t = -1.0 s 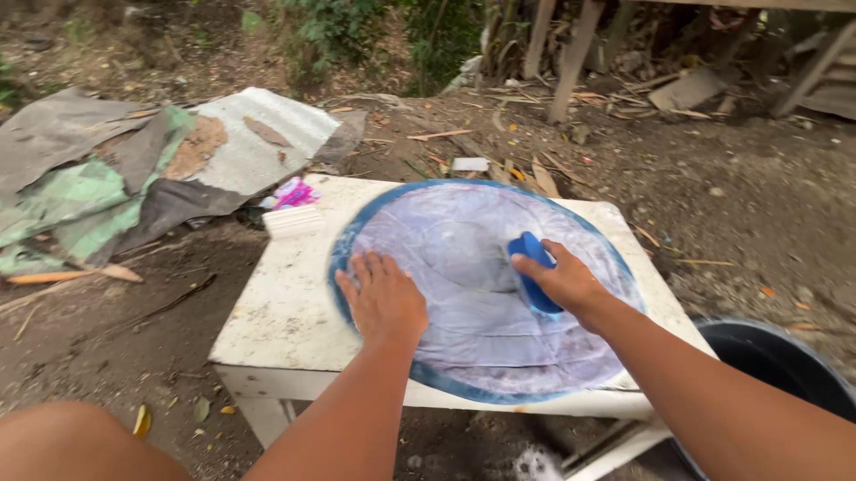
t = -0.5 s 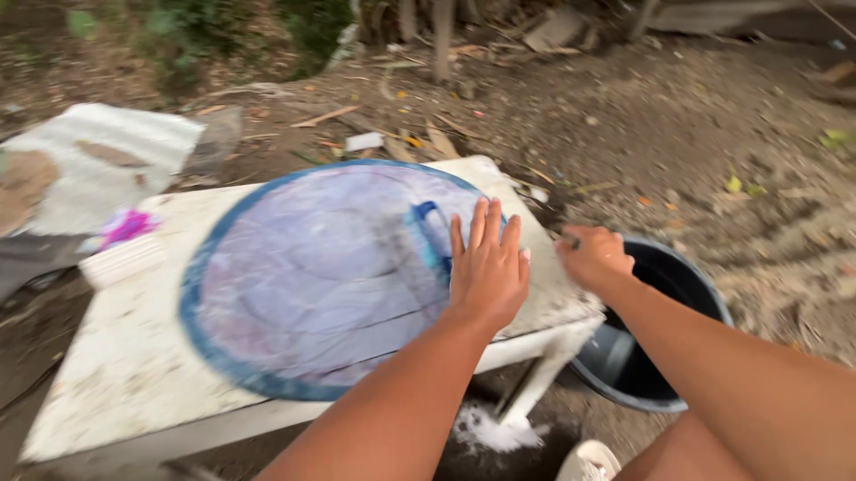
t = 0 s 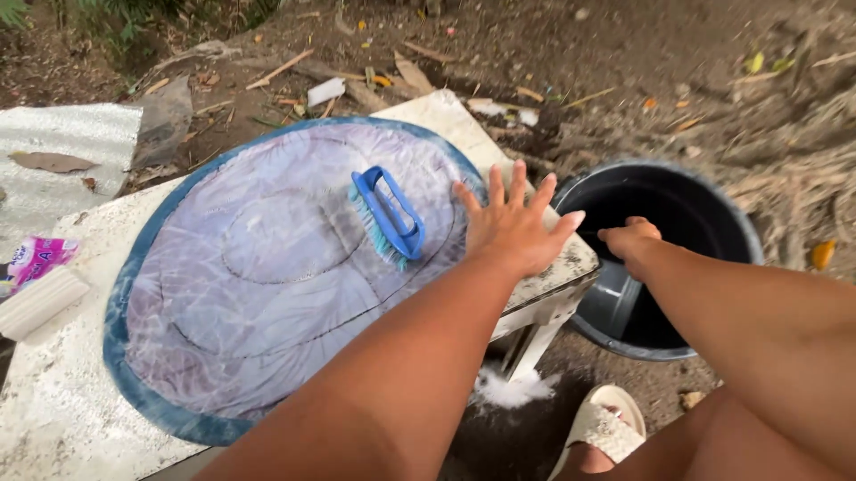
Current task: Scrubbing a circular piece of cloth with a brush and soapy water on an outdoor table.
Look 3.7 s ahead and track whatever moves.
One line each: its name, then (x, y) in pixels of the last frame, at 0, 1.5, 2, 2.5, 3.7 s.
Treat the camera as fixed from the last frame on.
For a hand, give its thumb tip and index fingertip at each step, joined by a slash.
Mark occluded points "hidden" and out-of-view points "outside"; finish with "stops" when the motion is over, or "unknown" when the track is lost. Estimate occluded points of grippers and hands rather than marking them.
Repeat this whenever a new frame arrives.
blue scrub brush: (387, 215) (245, 249) (213, 254) (174, 258) (289, 210)
white plastic water dipper: (609, 297) (471, 176) (73, 179) (131, 173) outside
left hand: (577, 219)/(549, 175) (318, 237)/(296, 208) (278, 263)/(241, 232) (163, 266)/(108, 234) (113, 197)/(99, 237)
right hand: (596, 231)/(624, 220) (476, 120)/(446, 138) (270, 211)/(279, 213) (318, 137)/(292, 124) (207, 274)/(249, 205)

